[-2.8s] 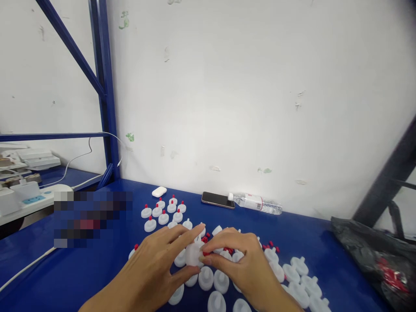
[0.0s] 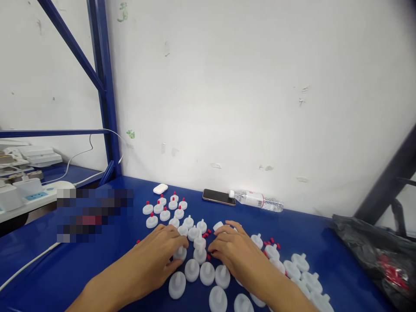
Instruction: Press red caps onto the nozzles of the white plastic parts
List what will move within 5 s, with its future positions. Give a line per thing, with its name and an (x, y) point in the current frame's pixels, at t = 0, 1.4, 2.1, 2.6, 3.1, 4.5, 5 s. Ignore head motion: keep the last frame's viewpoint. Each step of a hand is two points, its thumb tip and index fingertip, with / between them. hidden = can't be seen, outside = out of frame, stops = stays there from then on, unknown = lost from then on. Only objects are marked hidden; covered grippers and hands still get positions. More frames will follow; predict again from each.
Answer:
white plastic nozzle part: hidden (195, 247) (201, 260) (137, 225) hidden hidden hidden
white plastic nozzle part: (174, 223) (174, 223) (174, 223) (174, 223) (174, 223) hidden (176, 249)
small red cap: hidden (208, 244) hidden hidden hidden hidden (141, 224)
right hand: (213, 249)/(209, 258) (203, 251)/(203, 230) (204, 261)/(193, 244) (217, 243)/(204, 240) (217, 247)/(204, 247) (212, 246)/(210, 254) (216, 241)/(211, 248)

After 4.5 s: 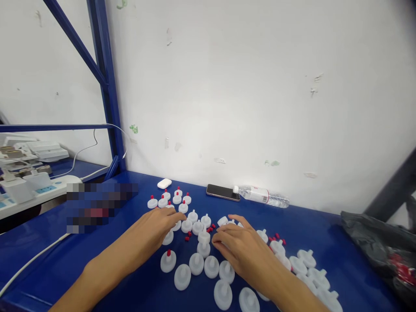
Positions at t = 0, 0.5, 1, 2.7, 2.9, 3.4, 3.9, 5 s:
white plastic nozzle part: hidden (180, 242) hidden (200, 240) (201, 238) (206, 244) (212, 254) (180, 241)
small red cap: hidden hidden hidden (211, 244) (211, 248) (216, 252) hidden (183, 234)
right hand: (217, 240)/(214, 248) (220, 236)/(216, 242) (219, 236)/(211, 237) (211, 245)/(211, 247) (209, 251)/(207, 231) (224, 264)/(199, 235) (212, 267)/(197, 238) (232, 222)/(227, 228)

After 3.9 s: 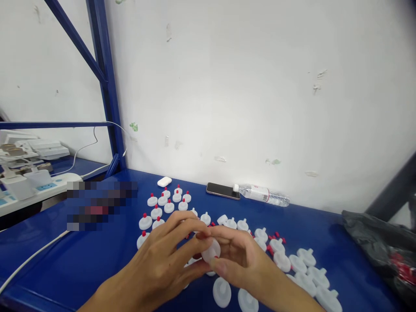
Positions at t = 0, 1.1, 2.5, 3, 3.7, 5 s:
white plastic nozzle part: (211, 251) (179, 239) hidden hidden hidden hidden
left hand: (210, 258)/(212, 247) (179, 243)/(184, 240) (185, 234)/(193, 238) unknown
right hand: (211, 265)/(196, 236) (232, 220)/(227, 226) (227, 222)/(224, 228) (217, 240)/(214, 243) (210, 262)/(213, 264) (213, 242)/(222, 266)

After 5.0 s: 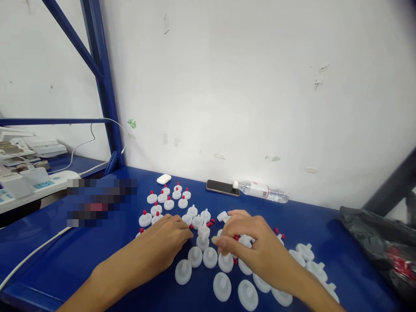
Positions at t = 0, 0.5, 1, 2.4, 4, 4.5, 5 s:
white plastic nozzle part: (210, 257) (207, 242) (219, 240) (215, 240) (214, 237) (213, 240) (249, 203)
small red cap: hidden hidden hidden (204, 229) (202, 235) (203, 238) (248, 196)
right hand: (213, 238)/(222, 261) (215, 244)/(214, 245) (210, 245)/(208, 235) (207, 257)/(201, 226) (216, 244)/(209, 228) (218, 242)/(207, 232) (245, 197)/(246, 198)

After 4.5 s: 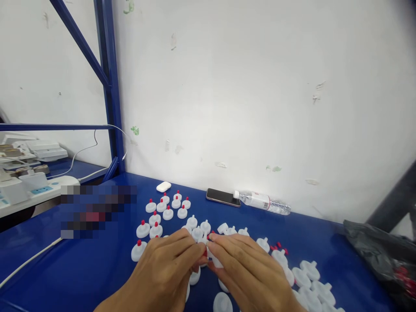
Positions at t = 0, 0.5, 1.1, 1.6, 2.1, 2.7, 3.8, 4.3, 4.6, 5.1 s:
white plastic nozzle part: (215, 257) (252, 215) (255, 225) stops
white plastic nozzle part: (183, 292) (183, 292) (183, 292) (183, 286) (206, 266) (211, 262) hidden (283, 223) (279, 236) (279, 236)
white plastic nozzle part: (194, 275) (194, 275) (194, 275) (194, 275) (194, 275) (194, 275) (194, 275) (194, 275) (195, 274) (204, 258)
small red cap: (205, 254) (251, 208) (256, 215) (259, 220) stops
small red cap: hidden hidden hidden hidden hidden (228, 259) (274, 220) (284, 212) (276, 227) (276, 227)
right hand: (220, 259)/(209, 248) (247, 209)/(248, 210) (256, 218)/(252, 216) (255, 242)/(252, 247) (254, 236)/(252, 241) (216, 255)/(216, 252) (255, 203)/(243, 198) (270, 208)/(269, 216) (270, 213)/(267, 215) (240, 245)/(239, 248)

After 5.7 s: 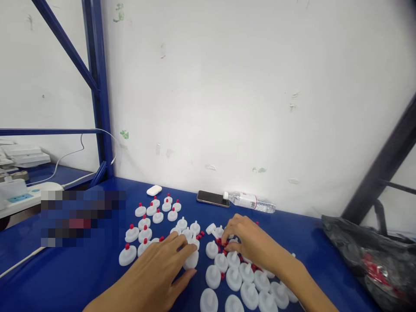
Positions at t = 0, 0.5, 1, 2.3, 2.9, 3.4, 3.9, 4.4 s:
white plastic nozzle part: (190, 258) (191, 261) (191, 253) (198, 272) (202, 259) (250, 209) (249, 217) (247, 215)
left hand: (184, 264)/(198, 253) (184, 266)/(199, 255) (185, 256)/(200, 238) (204, 280)/(204, 256) (203, 270)/(205, 248) (183, 253)/(191, 256) (184, 259)/(198, 246) unknown
right hand: (225, 249)/(223, 249) (227, 245)/(223, 245) (215, 238)/(213, 243) (205, 271)/(186, 246) (207, 268)/(191, 245) (245, 200)/(243, 207) (246, 209)/(244, 215) (233, 216)/(232, 218)

